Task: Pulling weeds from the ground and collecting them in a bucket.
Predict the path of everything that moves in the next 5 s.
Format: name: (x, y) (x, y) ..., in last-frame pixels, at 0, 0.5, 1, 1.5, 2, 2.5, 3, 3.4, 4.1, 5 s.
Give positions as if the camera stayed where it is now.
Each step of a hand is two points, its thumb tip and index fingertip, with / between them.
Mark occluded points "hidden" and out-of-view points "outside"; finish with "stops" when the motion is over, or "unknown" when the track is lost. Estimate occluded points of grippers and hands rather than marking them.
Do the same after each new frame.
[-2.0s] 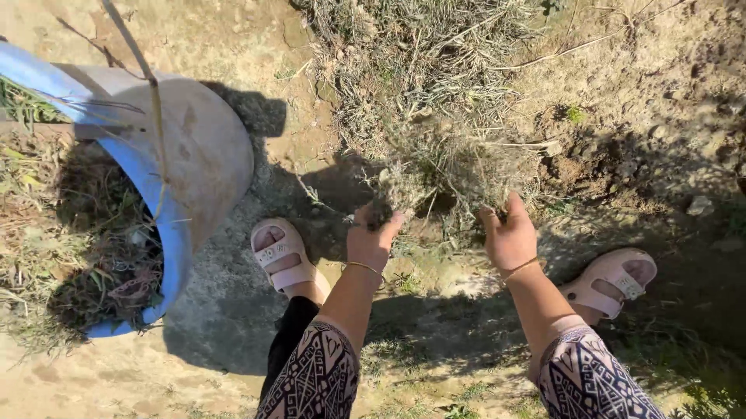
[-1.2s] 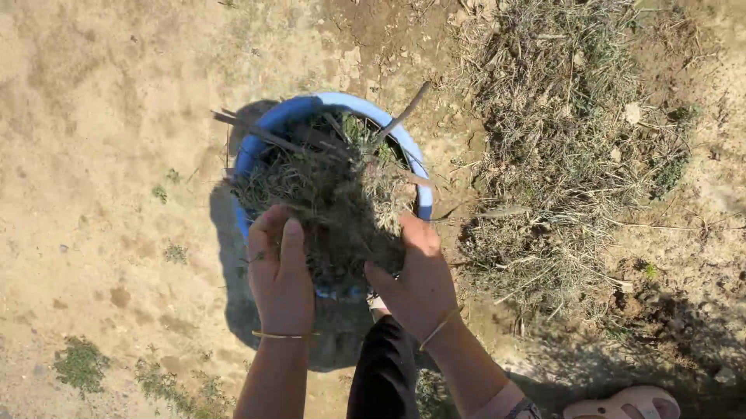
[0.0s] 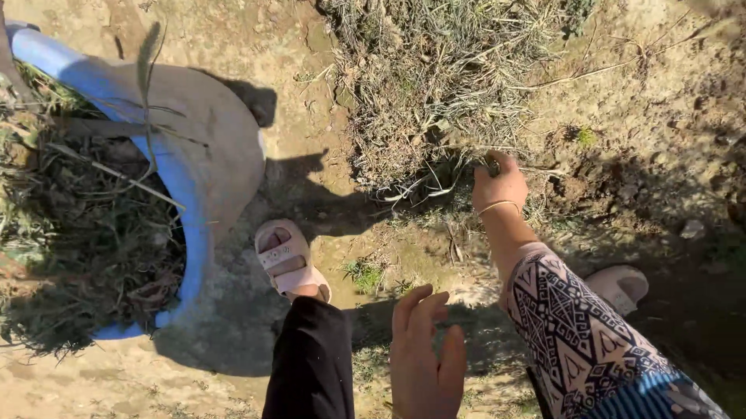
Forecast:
small bunch of grass stalks: (487, 161) (339, 162) outside hidden hidden hidden hidden hidden hidden hidden
small tuft of dry grass: hidden hidden hidden (445, 177) (463, 183) (270, 280) outside hidden hidden hidden
handful of dry grass scraps: hidden hidden hidden hidden hidden hidden hidden (462, 216) (481, 212) outside
left hand: (452, 328)/(441, 298) (403, 337)/(389, 302) unknown
right hand: (483, 171)/(492, 157) (346, 168)/(356, 121) outside (427, 222)/(437, 172) (459, 204)/(453, 181) (315, 292)/(269, 252) (4, 287)/outside (472, 260)/(480, 214) (497, 224)/(494, 212) outside

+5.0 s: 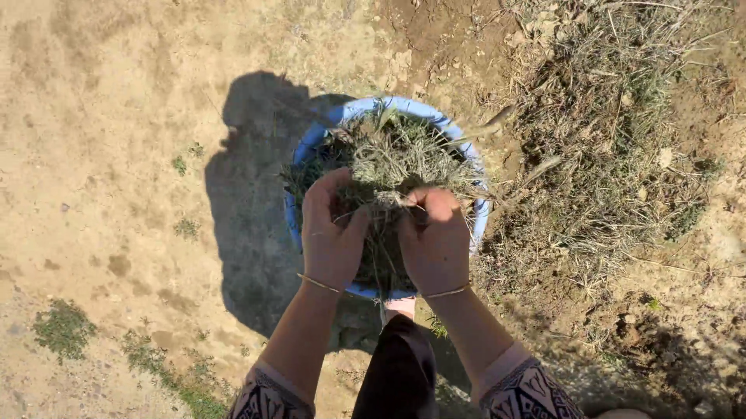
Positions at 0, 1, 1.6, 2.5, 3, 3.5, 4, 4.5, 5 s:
handful of dry grass scraps: (387, 180) (402, 161) hidden hidden hidden hidden hidden hidden hidden
bundle of dry grey weeds: hidden hidden (578, 242) (578, 242) (570, 220) (551, 218) (546, 249) (563, 229) (656, 212)
left hand: (366, 211)/(353, 184) (376, 202)/(355, 160) (634, 344)/(649, 301) (524, 261)/(494, 240) (525, 221)/(505, 203) (543, 239)/(517, 228) (507, 279)/(477, 269) (554, 251)/(538, 254) (639, 254)/(620, 232)
right hand: (411, 220)/(413, 203) (388, 224)/(388, 181) (629, 363)/(633, 341) (611, 344)/(611, 353) (621, 274)/(619, 277) (563, 253)/(587, 246) (573, 293)/(619, 274) (568, 264)/(575, 256) (645, 284)/(643, 267)

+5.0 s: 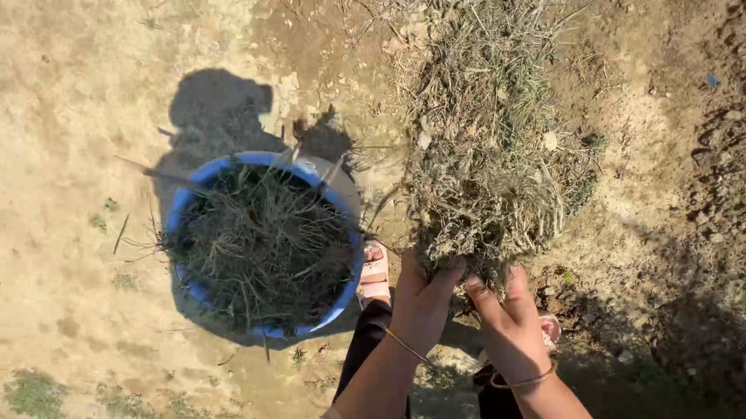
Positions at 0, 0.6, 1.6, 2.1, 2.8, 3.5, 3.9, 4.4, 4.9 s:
bundle of dry grey weeds: (480, 215) (226, 231) (276, 223) (265, 245) stops
large bundle of grey-green weeds: hidden hidden hidden (515, 157) (515, 157) (502, 134) (513, 146) (517, 162) (504, 198)
left hand: (452, 265)/(443, 244) (225, 287)/(141, 252) (294, 273)/(247, 241) (535, 219)/(484, 163) (514, 153)/(467, 109) (462, 130)/(452, 139) (478, 136)/(439, 126) (502, 144)/(485, 143) (469, 196)/(434, 183)
right hand: (472, 286)/(475, 268) (256, 295)/(272, 237) (297, 266)/(289, 233) (580, 218)/(585, 177) (547, 166)/(563, 111) (560, 135)/(552, 143) (560, 159)/(581, 149) (578, 172)/(565, 169) (562, 217)/(552, 184)

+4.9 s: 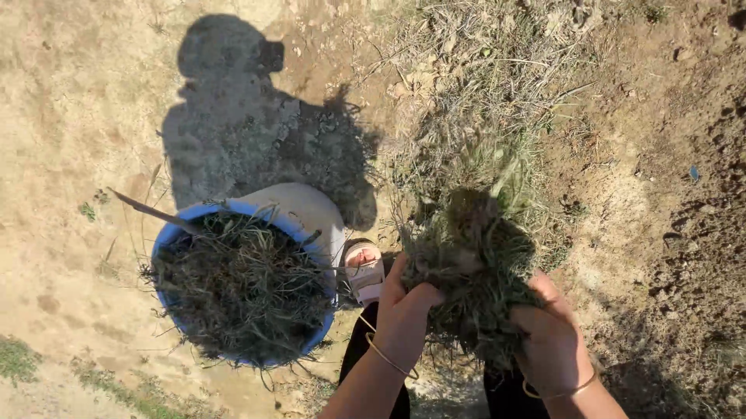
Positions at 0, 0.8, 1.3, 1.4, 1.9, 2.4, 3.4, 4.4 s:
large bundle of grey-green weeds: (469, 274) (235, 274) (262, 264) (264, 265) (250, 265) (244, 291) stops
bundle of green leafy weeds: hidden hidden hidden hidden (489, 213) (489, 213) (495, 192) (498, 207)
left hand: (428, 289)/(404, 257) (243, 328)/(183, 278) (254, 301)/(228, 271) (259, 298)/(233, 270) (252, 307)/(212, 281) (494, 304)/(447, 252) (478, 196)/(456, 196) (481, 221)/(474, 215)
right hand: (509, 315)/(508, 280) (248, 316)/(207, 279) (255, 305)/(225, 271) (261, 302)/(233, 270) (248, 309)/(217, 274) (493, 274)/(519, 247) (503, 217)/(510, 209) (524, 226)/(523, 199)

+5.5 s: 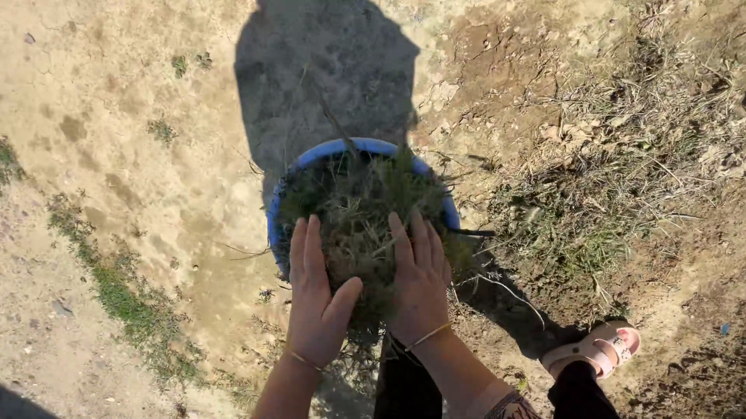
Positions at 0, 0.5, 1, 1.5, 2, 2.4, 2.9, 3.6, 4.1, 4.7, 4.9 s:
bundle of green leafy weeds: (367, 233) (370, 208) (368, 211) (352, 211) stops
clump of weeds and dry leaves: hidden hidden hidden (608, 141) (608, 141) (605, 148) (586, 212) (601, 207) (654, 188) (634, 196) (657, 182)
left hand: (363, 275)/(313, 221) (368, 241)/(350, 213) (369, 241)/(348, 213) (629, 229)/(619, 177) (698, 154)/(711, 90) (658, 156)/(656, 127) (633, 236)/(612, 216) (617, 215)/(597, 182) (635, 136)/(621, 96) (599, 216)/(583, 197) (614, 179)/(587, 157)
right hand: (378, 286)/(394, 219) (373, 253)/(368, 218) (371, 249)/(362, 216) (640, 238)/(651, 193) (726, 181)/outside (656, 172)/(694, 138) (645, 264)/(635, 255) (622, 215)/(638, 203) (707, 151)/(722, 121) (610, 214)/(620, 202) (646, 207)/(646, 189)

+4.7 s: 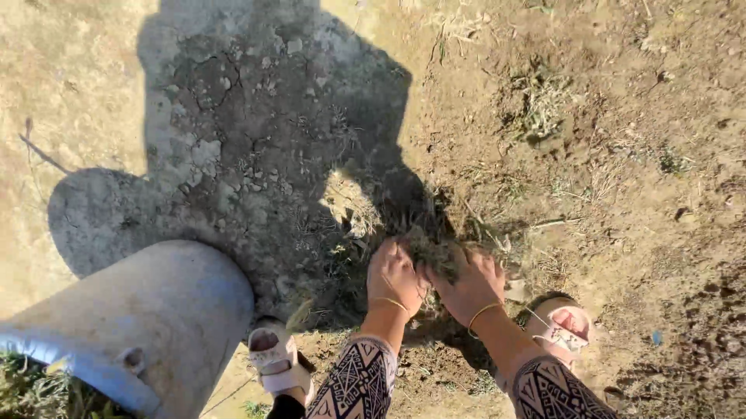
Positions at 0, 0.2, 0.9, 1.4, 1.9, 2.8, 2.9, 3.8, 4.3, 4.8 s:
clump of weeds and dry leaves: (434, 250) (436, 239) (437, 250) (445, 235) (435, 332) outside outside outside stops
clump of leftover weed scraps: hidden hidden hidden hidden (391, 263) (391, 263) (391, 263) (391, 263) (391, 263) (416, 266)
left hand: (424, 268)/(406, 243) (404, 233)/(373, 205) (414, 272)/(395, 234) (418, 254)/(381, 220) (353, 388)/(316, 341) outside outside outside (368, 234)/(323, 204) (401, 282)/(390, 264)
right hand: (427, 270)/(451, 239) (458, 258)/(472, 219) (458, 272)/(454, 228) (490, 263)/(491, 224) (491, 386)/(510, 373) outside outside outside/(182, 410) (418, 216)/(447, 162) (422, 294)/(435, 265)

